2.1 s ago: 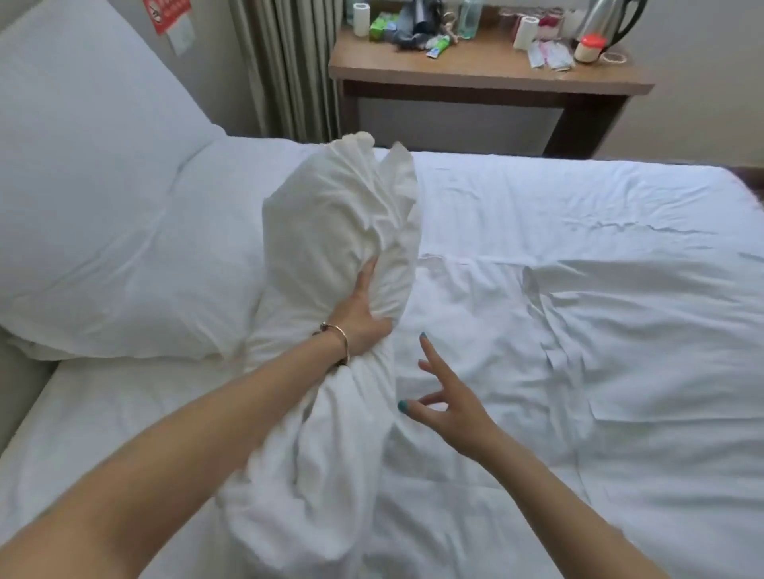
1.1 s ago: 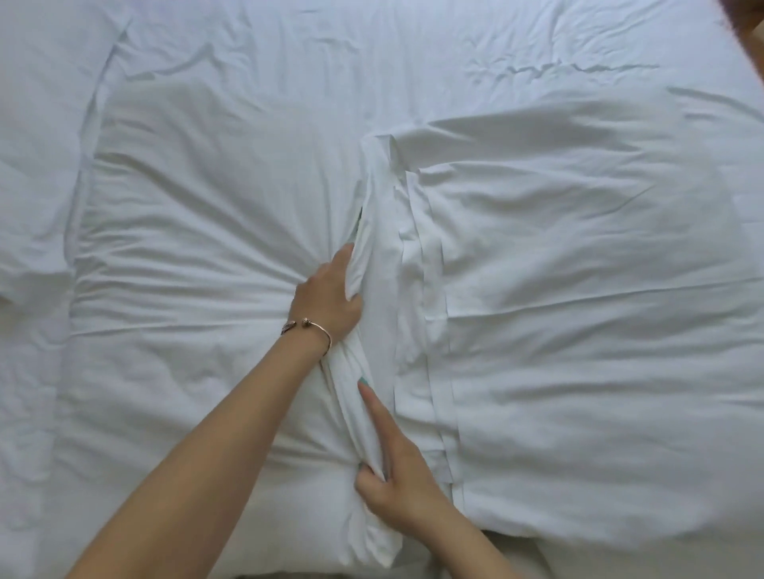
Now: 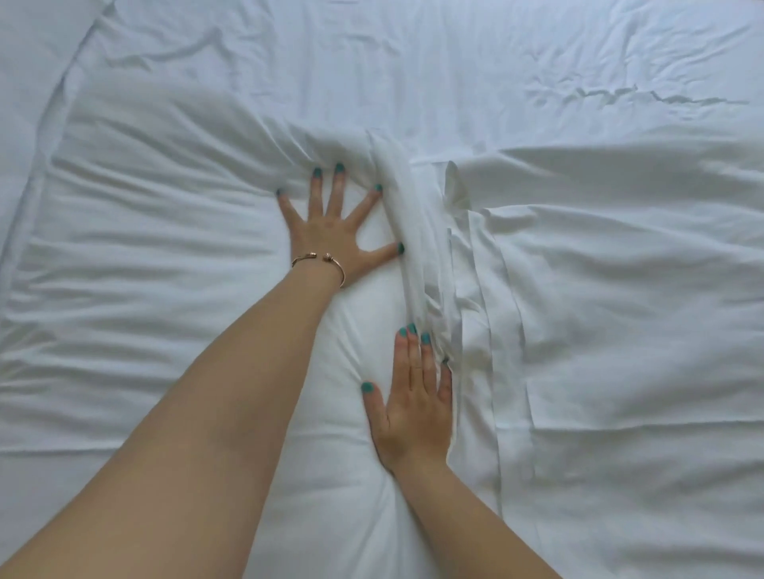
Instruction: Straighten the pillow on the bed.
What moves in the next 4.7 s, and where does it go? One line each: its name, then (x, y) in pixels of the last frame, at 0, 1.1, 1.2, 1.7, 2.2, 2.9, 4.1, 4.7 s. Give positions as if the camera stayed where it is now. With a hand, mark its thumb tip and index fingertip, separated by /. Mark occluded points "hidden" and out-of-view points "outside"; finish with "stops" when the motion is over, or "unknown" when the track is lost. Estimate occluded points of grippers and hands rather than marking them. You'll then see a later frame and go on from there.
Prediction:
white duvet: (430, 370) (444, 433) (454, 457) (538, 444) (624, 440) outside (91, 422) (157, 340)
left hand: (404, 242)/(376, 182) outside outside outside outside/(744, 385) (566, 524)/(568, 423) outside (56, 339)/(52, 316)
right hand: (371, 379)/(405, 332) outside outside outside outside unknown

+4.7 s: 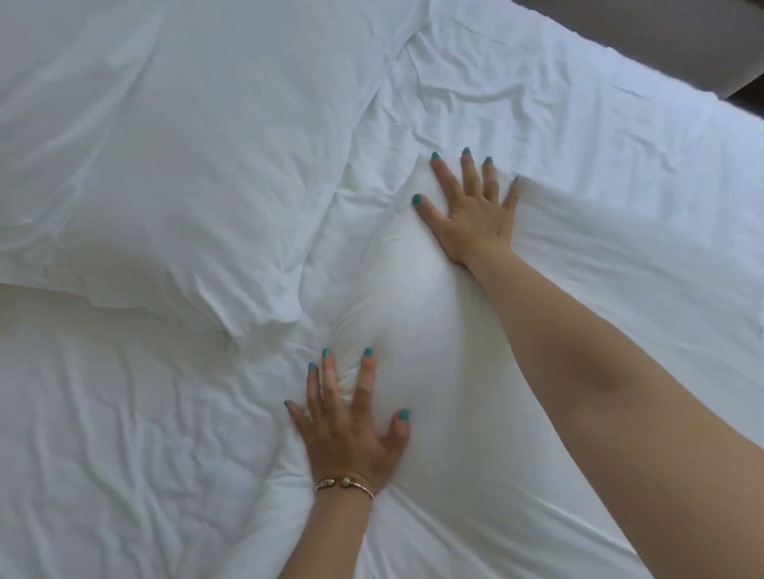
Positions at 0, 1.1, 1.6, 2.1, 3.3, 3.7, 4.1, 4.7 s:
white duvet: (501, 442) (558, 554) (561, 453) (542, 428) (543, 523) (535, 545) (542, 480) (538, 514)
left hand: (401, 396)/(369, 353) (618, 451)/(584, 383) (562, 404)/(546, 342) (555, 390)/(544, 335) (592, 499)/(581, 421) outside/(416, 575) outside/(403, 543) outside/(419, 537)
right hand: (418, 200)/(438, 161) (580, 488)/(560, 430) (567, 326)/(582, 282) (640, 247)/(647, 226) (640, 503)/(667, 461) outside outside outside

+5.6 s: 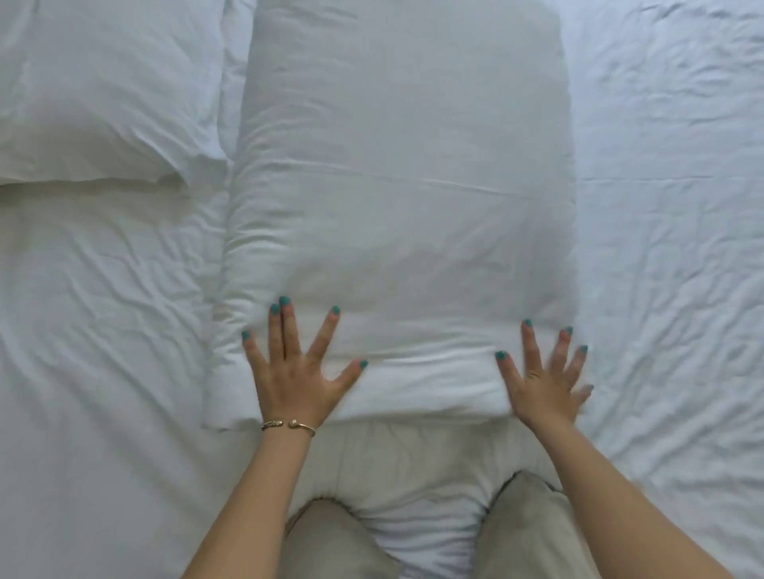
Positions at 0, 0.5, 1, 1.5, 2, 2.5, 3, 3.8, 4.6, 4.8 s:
white duvet: (400, 197) (408, 207) (410, 214) (402, 205) (410, 212) (402, 365) (408, 443) (418, 466) (433, 479) (357, 503)
left hand: (358, 358)/(330, 308) (286, 358)/(217, 284) (297, 370)/(227, 303) (310, 359)/(248, 299) (276, 386)/(238, 312) outside outside (313, 547)/(239, 475) outside/(160, 530) outside
right hand: (499, 354)/(528, 325) (495, 337)/(568, 312) (519, 351)/(590, 323) (502, 369)/(563, 324) (509, 382)/(577, 337) outside/(597, 558) outside (578, 511)/(614, 462) outside outside

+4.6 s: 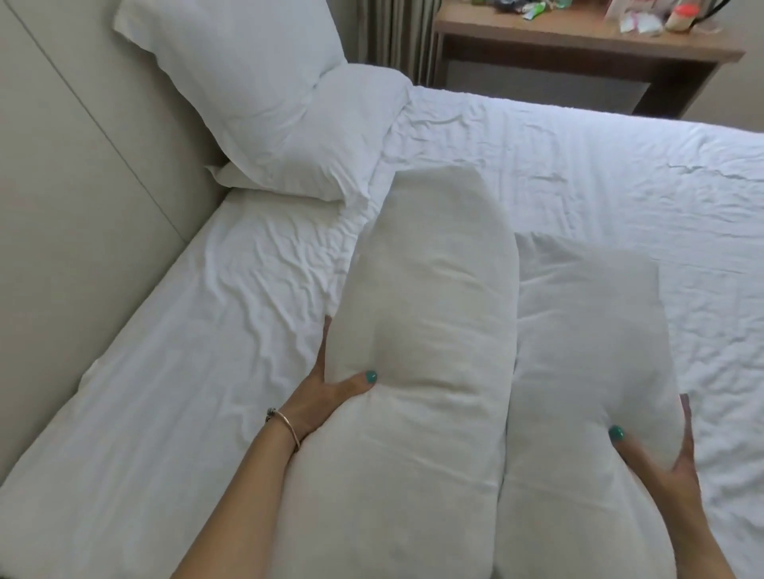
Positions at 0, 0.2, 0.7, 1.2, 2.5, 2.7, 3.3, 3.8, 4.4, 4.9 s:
white duvet: (489, 412) (431, 386) (188, 320) (180, 376) stops
left hand: (377, 375)/(331, 313) (270, 381)/(248, 319) outside/(4, 241) (116, 320)/(108, 289) outside (3, 476)/outside (1, 355)/outside (105, 324)/(68, 302) (96, 329)/(63, 307) (206, 342)/(188, 312)
right hand: (607, 429)/(684, 391) (525, 407)/(623, 344) (188, 300)/(286, 260) (192, 333)/(219, 300) outside/(135, 548) (65, 509)/(80, 451) (97, 397)/(103, 365) (115, 279)/(103, 252) (164, 274)/(168, 250) (292, 268)/(296, 247)

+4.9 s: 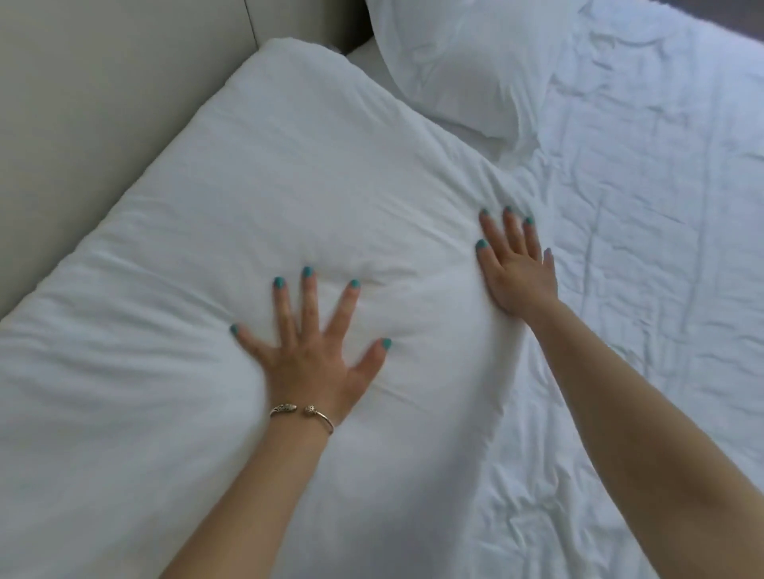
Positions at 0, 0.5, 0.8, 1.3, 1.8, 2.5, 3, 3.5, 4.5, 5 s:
white pillow: (436, 36) (436, 36) (436, 36) (436, 36) outside outside (430, 206) (456, 224) (409, 300) (350, 284)
left hand: (378, 342)/(348, 288) (410, 221)/(393, 175) (405, 144)/(395, 105) (391, 126)/(378, 80) (397, 135)/(378, 78) (380, 53)/outside (279, 449)/(400, 324) (308, 468)/(528, 350) (351, 208)/(241, 146) unknown
right hand: (484, 245)/(488, 213) (445, 257)/(467, 222) (426, 168)/(441, 139) (377, 51)/outside outside outside (517, 477)/(477, 350) (646, 550)/(737, 363) (544, 260)/(610, 242) (654, 365)/outside

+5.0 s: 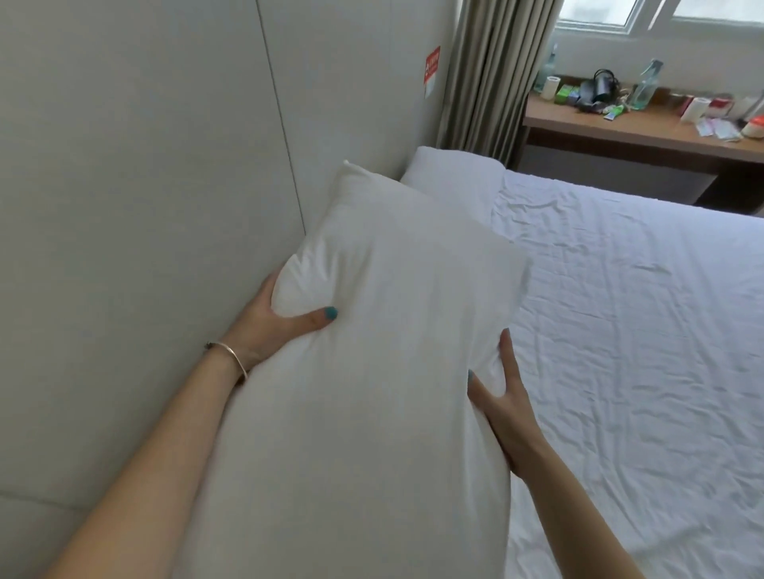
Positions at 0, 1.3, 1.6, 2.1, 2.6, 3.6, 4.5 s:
white pillow: (376, 382) (320, 400) (317, 403) (290, 343) stops
white pillow: (456, 185) (456, 185) (456, 185) (456, 185) (456, 185) (421, 210) (606, 288)
left hand: (341, 315)/(304, 265) (228, 343)/(193, 336) (274, 373)/(251, 340) (297, 351)/(271, 324) (405, 263)/(394, 248) (404, 256)/(389, 226) (575, 323)/(580, 277)
right hand: (460, 374)/(504, 319) (322, 446)/(391, 382) (313, 425)/(337, 372) (359, 388)/(367, 347) (408, 300)/(412, 276) (437, 247)/(426, 225) (658, 338)/(649, 277)

